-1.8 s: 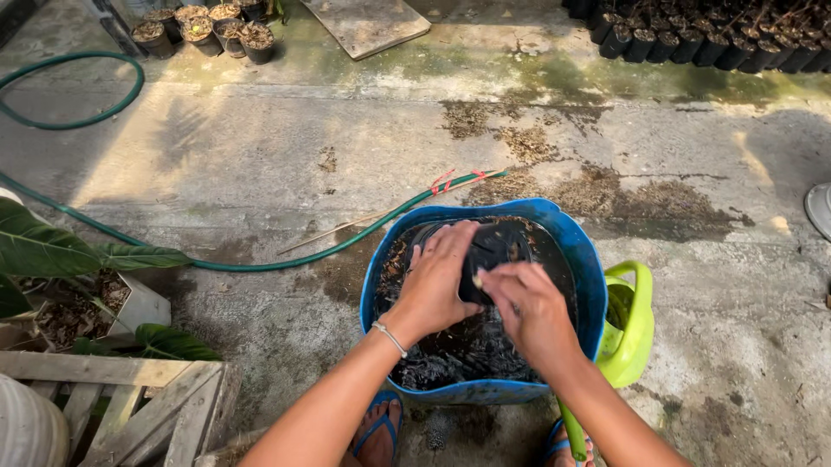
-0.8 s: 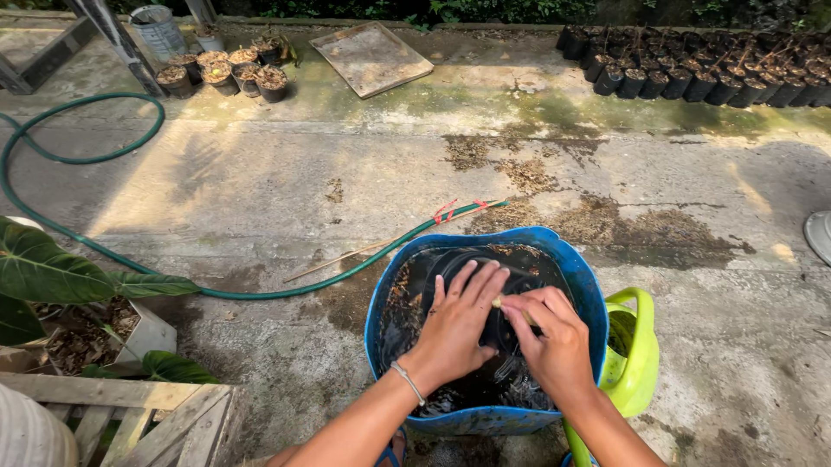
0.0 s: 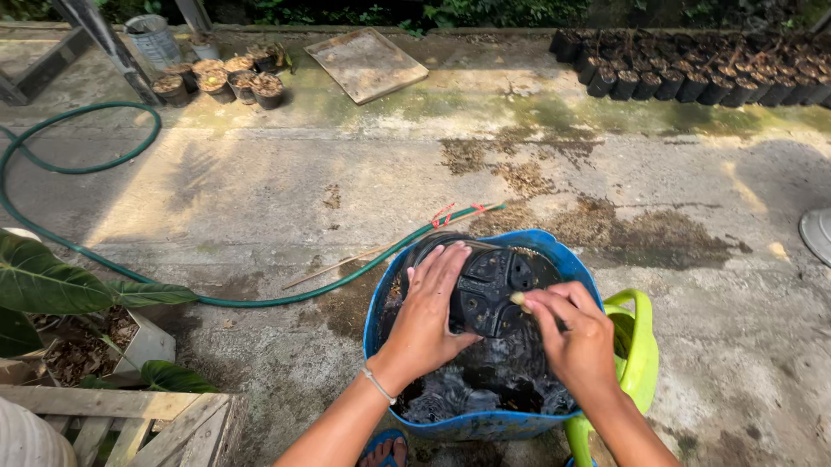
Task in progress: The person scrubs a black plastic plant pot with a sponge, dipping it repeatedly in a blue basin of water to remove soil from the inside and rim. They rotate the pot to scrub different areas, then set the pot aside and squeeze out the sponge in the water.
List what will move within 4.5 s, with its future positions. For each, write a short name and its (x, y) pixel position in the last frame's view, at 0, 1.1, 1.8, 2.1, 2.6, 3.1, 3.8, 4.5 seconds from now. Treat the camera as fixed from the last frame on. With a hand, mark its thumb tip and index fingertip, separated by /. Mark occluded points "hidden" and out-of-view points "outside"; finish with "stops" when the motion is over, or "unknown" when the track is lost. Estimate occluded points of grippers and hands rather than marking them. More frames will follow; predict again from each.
black plastic plant pot: (478, 285) (479, 283) (481, 282) (449, 257) (430, 250) (462, 271) (469, 284) (492, 309)
small yellow sponge: (518, 298) (503, 290) (517, 287) (499, 297) (468, 312) (520, 275) (496, 295) (512, 291)
left hand: (477, 342)/(469, 253) (487, 346)/(493, 262) (488, 339)/(483, 256) (459, 309)/(436, 228) (447, 298)/(410, 219) (463, 326)/(439, 231) (472, 340)/(463, 250) (496, 366)/(498, 270)
right hand: (533, 308)/(528, 298) (520, 307)/(515, 289) (522, 298)/(521, 288) (515, 306)/(508, 292) (482, 318)/(479, 303) (529, 282)/(526, 269) (515, 310)/(513, 292) (526, 300)/(521, 287)

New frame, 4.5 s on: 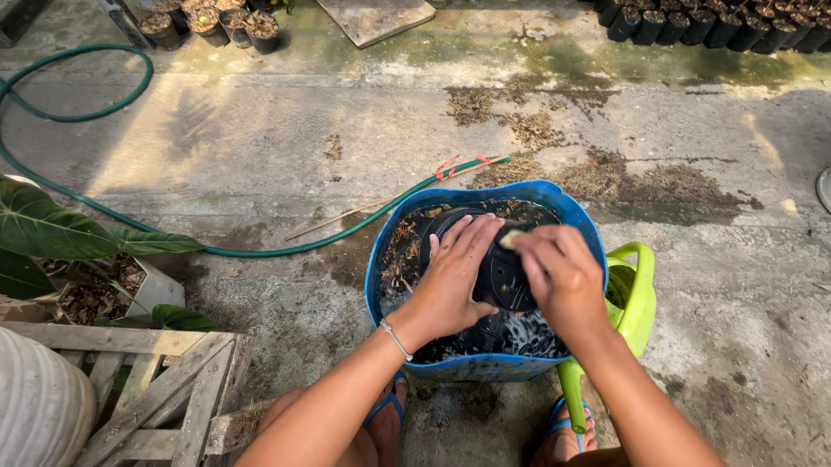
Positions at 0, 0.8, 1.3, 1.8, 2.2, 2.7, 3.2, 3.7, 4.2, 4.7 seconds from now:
black plastic plant pot: (491, 259) (469, 230) (467, 244) (508, 290) (478, 250) (479, 246) (471, 236) (482, 262) (479, 254) (489, 237)
small yellow sponge: (512, 240) (535, 232) (527, 237) (543, 231) (491, 262) (477, 260) (495, 280) (531, 276) (520, 264) (518, 256)
left hand: (493, 314)/(498, 220) (468, 281)/(444, 185) (462, 293)/(442, 193) (480, 344)/(495, 237) (473, 299)/(455, 209) (463, 297)/(465, 214) (483, 281)/(467, 218) (484, 303)/(463, 213) (484, 282)/(468, 222) (491, 286)/(467, 198)
right hand: (525, 250)/(521, 237) (550, 242)/(546, 232) (546, 239)/(540, 233) (554, 231)/(547, 224) (495, 275)/(492, 261) (483, 274)/(476, 258) (502, 294)/(498, 280) (545, 285)/(534, 271) (523, 280)/(523, 266) (532, 275)/(526, 256)

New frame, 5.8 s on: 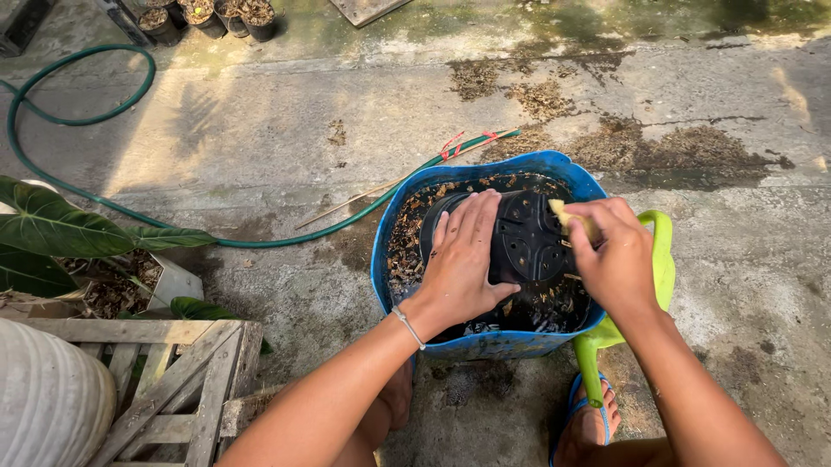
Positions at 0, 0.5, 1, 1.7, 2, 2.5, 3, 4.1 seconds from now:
black plastic plant pot: (509, 240) (464, 210) (463, 204) (462, 203) (470, 201) (457, 217) (482, 226) (483, 219)
small yellow sponge: (564, 214) (577, 212) (564, 207) (466, 271) (502, 224) (513, 201) (515, 187) hidden
left hand: (514, 293)/(493, 195) (422, 180)/(446, 183) (397, 182)/(449, 177) (398, 181)/(441, 175) (398, 184)/(445, 174) (398, 190)/(445, 188) (420, 195)/(472, 205) (441, 188)/(469, 209)
right hand: (572, 224)/(568, 210) (579, 222)/(579, 208) (568, 221)/(578, 200) (485, 274)/(471, 262) (516, 240)/(508, 232) (537, 214)/(520, 208) (520, 183)/(522, 179) (474, 278)/(470, 258)

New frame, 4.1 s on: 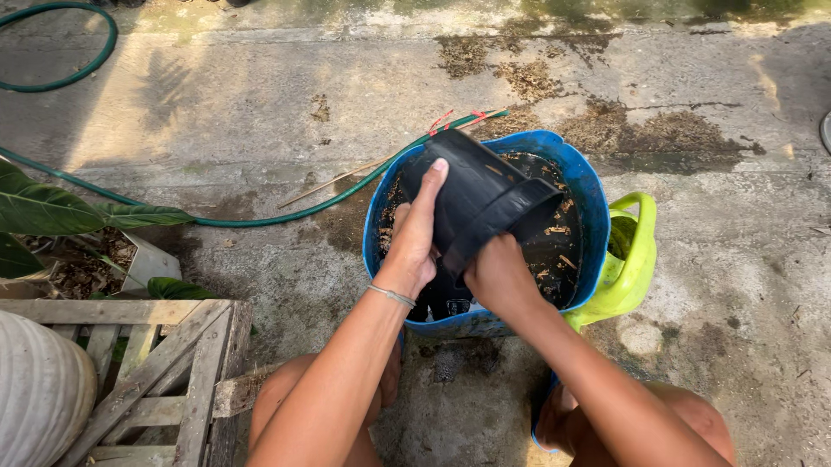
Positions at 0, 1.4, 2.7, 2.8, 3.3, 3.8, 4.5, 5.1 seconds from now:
black plastic plant pot: (478, 197) (487, 196) (476, 194) (470, 196) (524, 209) (480, 190) (483, 192) (491, 193)
small yellow sponge: hidden (452, 244) (424, 229) (421, 235) (426, 236) (432, 237) (431, 224) (448, 229)
left hand: (437, 165)/(463, 187) (417, 157)/(451, 159) (394, 168)/(455, 166) (396, 174)/(446, 169) (441, 194)/(483, 191) (413, 160)/(461, 166) (406, 172)/(464, 174) (433, 154)/(469, 164)
right hand: (467, 257)/(463, 236) (459, 238)/(457, 237) (439, 232)/(433, 228) (437, 246)/(432, 240) (471, 206)/(472, 190) (446, 247)/(440, 237) (446, 231)/(443, 223) (457, 234)/(454, 231)

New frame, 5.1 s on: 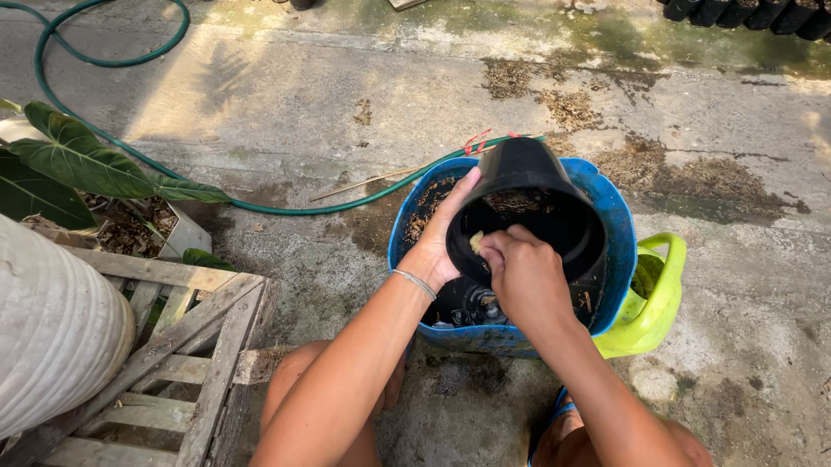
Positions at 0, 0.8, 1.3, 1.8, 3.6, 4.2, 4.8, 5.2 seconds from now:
black plastic plant pot: (525, 214) (562, 222) (532, 221) (538, 215) (540, 232) (515, 208) (522, 225) (539, 240)
small yellow sponge: (478, 243) (479, 241) (479, 240) (500, 226) (513, 225) (503, 207) (474, 250) (486, 227)
left hand: (473, 170)/(506, 183) (499, 194)/(534, 205) (470, 194)/(510, 204) (476, 186)/(520, 190) (479, 190)/(516, 193) (447, 186)/(496, 186) (458, 199)/(503, 221) (472, 208)/(520, 223)
right hand: (486, 249)/(483, 246) (511, 226)/(516, 212) (489, 252)/(488, 247) (528, 232)/(537, 211) unknown

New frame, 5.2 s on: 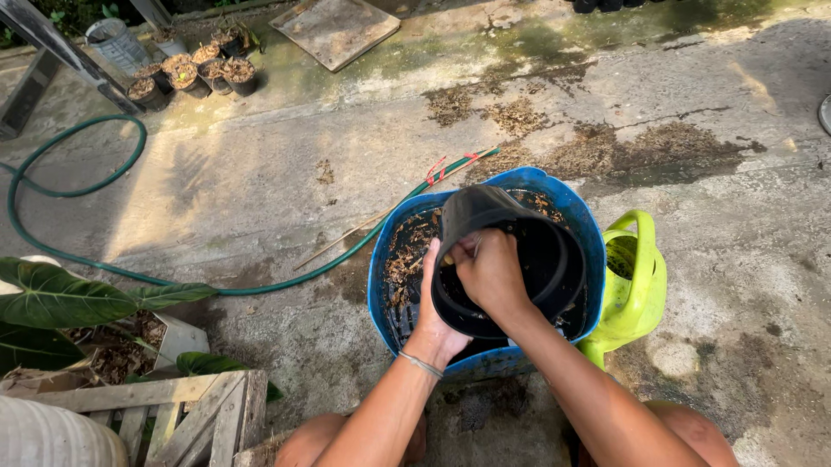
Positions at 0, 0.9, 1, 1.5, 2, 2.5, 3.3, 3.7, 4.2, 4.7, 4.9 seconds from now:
black plastic plant pot: (500, 257) (495, 254) (497, 254) (507, 263) (534, 257) (515, 241) (512, 255) (515, 262) (522, 262) stops
small yellow sponge: (449, 257) (447, 275) (455, 282) (452, 256) (462, 257) (471, 257) (503, 226) hidden hidden hidden hidden
left hand: (429, 244)/(477, 246) (426, 231)/(478, 237) (424, 227)/(478, 232) (433, 236)/(486, 244) (464, 242)/(503, 247) (436, 225)/(483, 232) (434, 226)/(472, 226) (440, 228)/(472, 226) (447, 229)/(477, 231) (453, 231)/(479, 235) (453, 231)/(478, 234)
right hand: (452, 249)/(451, 247) (464, 282)/(457, 275) (473, 282)/(465, 274) (461, 252)/(457, 244) (501, 219)/(493, 221) (482, 258)/(472, 249) (500, 244)/(505, 234) (503, 265)/(508, 251) (504, 285)/(520, 272) (502, 288)/(504, 268) (495, 290)/(501, 270)

